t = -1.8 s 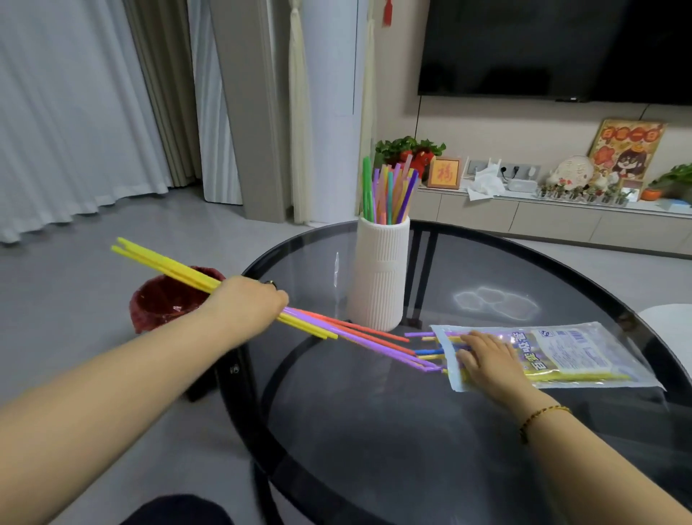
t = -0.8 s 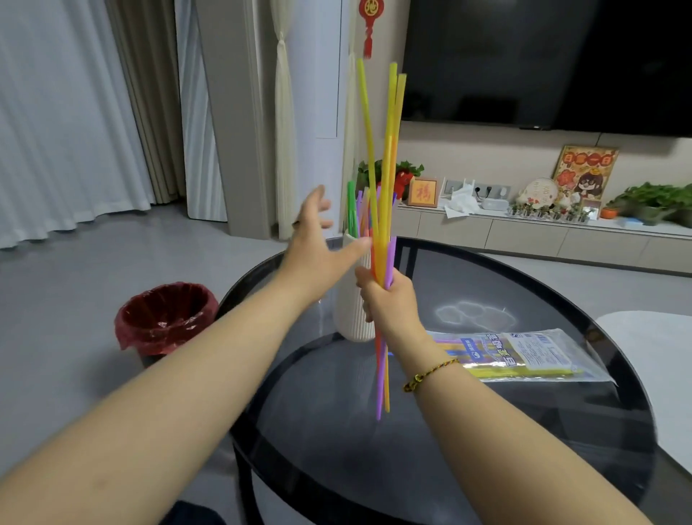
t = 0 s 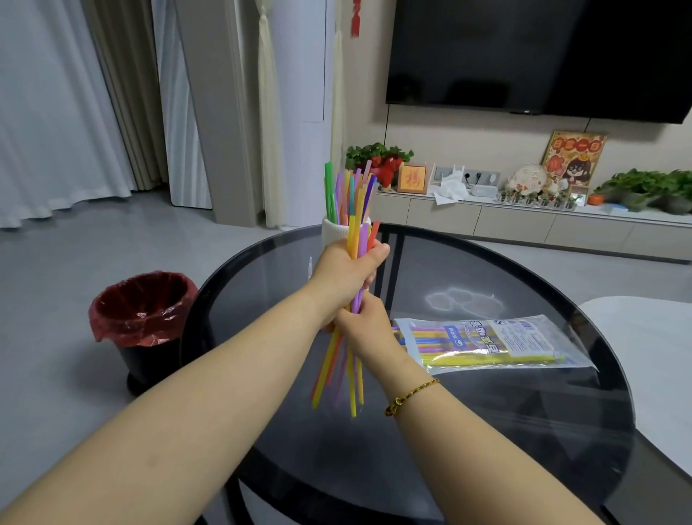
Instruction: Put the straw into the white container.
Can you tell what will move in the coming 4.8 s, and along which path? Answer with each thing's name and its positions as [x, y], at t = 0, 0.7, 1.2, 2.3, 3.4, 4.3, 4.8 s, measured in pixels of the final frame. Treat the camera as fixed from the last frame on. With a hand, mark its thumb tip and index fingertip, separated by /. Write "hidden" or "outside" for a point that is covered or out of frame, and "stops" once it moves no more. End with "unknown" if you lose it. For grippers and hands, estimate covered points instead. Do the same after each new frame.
bunch of yellow, purple and red straws: [349, 308] [443, 147] [419, 126] [359, 207] hidden hidden hidden
bunch of blue, orange and purple straws: [460, 340] [460, 340] [460, 340] [460, 340] [460, 340] [439, 348] [373, 351]
left hand: [383, 238]/[383, 251] [342, 269]/[311, 226] [365, 255]/[333, 219] [361, 256]/[336, 224] [335, 261]/[305, 234] [399, 347]/[395, 345] [322, 343]/[321, 344]
right hand: [329, 307]/[327, 309] [407, 139]/[410, 144] [392, 116]/[392, 118] [350, 156]/[346, 159] [428, 291]/[426, 278] [441, 344]/[441, 328] [442, 347]/[440, 334]

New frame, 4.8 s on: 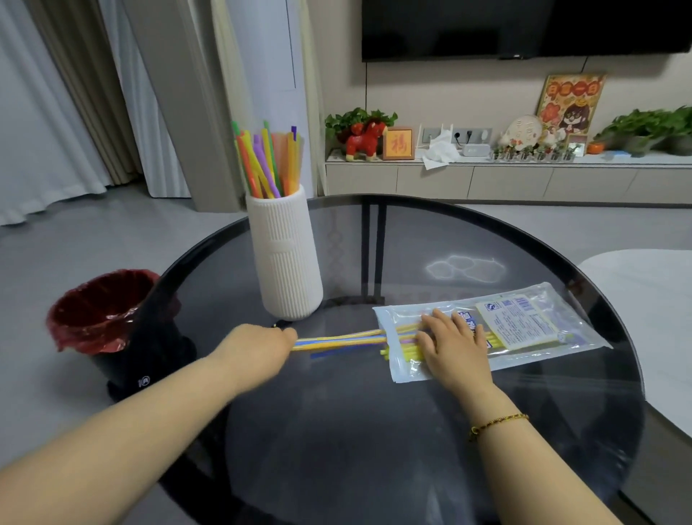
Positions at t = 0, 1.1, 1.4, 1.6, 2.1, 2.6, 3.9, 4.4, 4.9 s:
bunch of blue, orange and purple straws: [341, 341] [284, 290] [264, 280] [275, 305] [333, 222] [321, 31] [284, 190] hidden hidden
left hand: [280, 338]/[281, 338] [197, 257]/[135, 146] [294, 221]/[283, 188] [300, 229]/[300, 214] [249, 211]/[239, 184] [302, 234]/[268, 181] [301, 230]/[273, 192] [357, 332]/[358, 305] [371, 346]/[370, 360]
right hand: [421, 329]/[419, 313] [263, 300]/[249, 324] [246, 307]/[236, 322] [258, 310]/[246, 327] [303, 205]/[286, 211] [285, 6]/[267, 18] [246, 109]/[243, 75] [431, 302]/[435, 284] [439, 327]/[436, 315]

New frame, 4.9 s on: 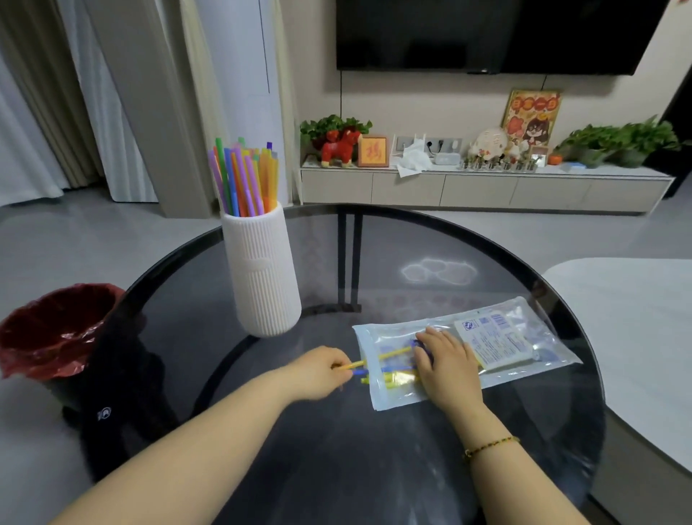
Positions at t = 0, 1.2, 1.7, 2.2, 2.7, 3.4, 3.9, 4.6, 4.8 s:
bunch of mostly yellow straws: [443, 366] [441, 338] [389, 298] [376, 311] [296, 359] [214, 312] [276, 304] [264, 333] [288, 307]
clear plastic straw package: [460, 350] [443, 309] [415, 243] [407, 254] [435, 331] [413, 336] stops
left hand: [351, 366]/[350, 380] [345, 326]/[352, 366] [312, 305]/[354, 341] [338, 374]/[322, 385] [212, 379]/[193, 382] [152, 291]/[153, 293] [233, 223]/[194, 171] [275, 221]/[277, 245] [217, 179]/[271, 207]
right hand: [417, 344]/[414, 330] [431, 313]/[409, 302] [415, 249]/[392, 255] [414, 258]/[393, 264] [430, 333]/[413, 332] [190, 361]/[215, 303] [228, 291]/[223, 327] [230, 324]/[229, 347] [249, 289]/[238, 309]

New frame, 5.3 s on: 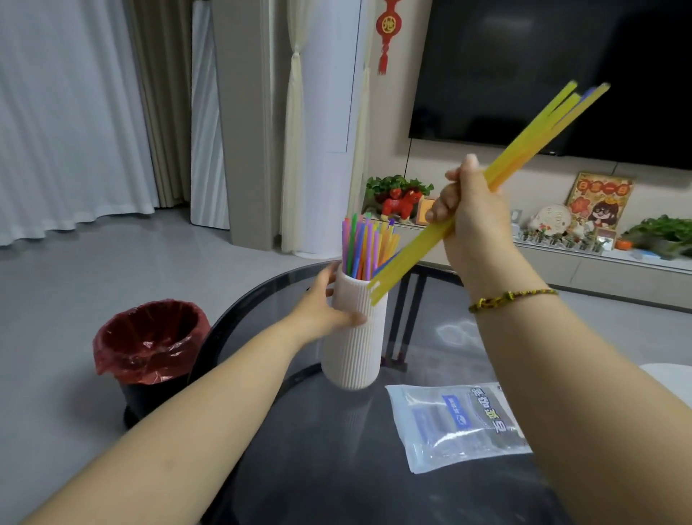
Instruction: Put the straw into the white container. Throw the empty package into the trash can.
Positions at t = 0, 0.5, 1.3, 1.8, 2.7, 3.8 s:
bunch of mostly yellow straws: [481, 189] [427, 177] [364, 271] [371, 280] stops
left hand: [369, 316]/[342, 261] [381, 306]/[361, 261] [379, 304]/[363, 263] [381, 303]/[361, 264] [384, 340]/[354, 293] [449, 480]/[457, 485]
right hand: [463, 157]/[447, 178] [405, 151]/[395, 175] [354, 201]/[346, 179] [351, 234]/[357, 205] [405, 298]/[417, 265] outside

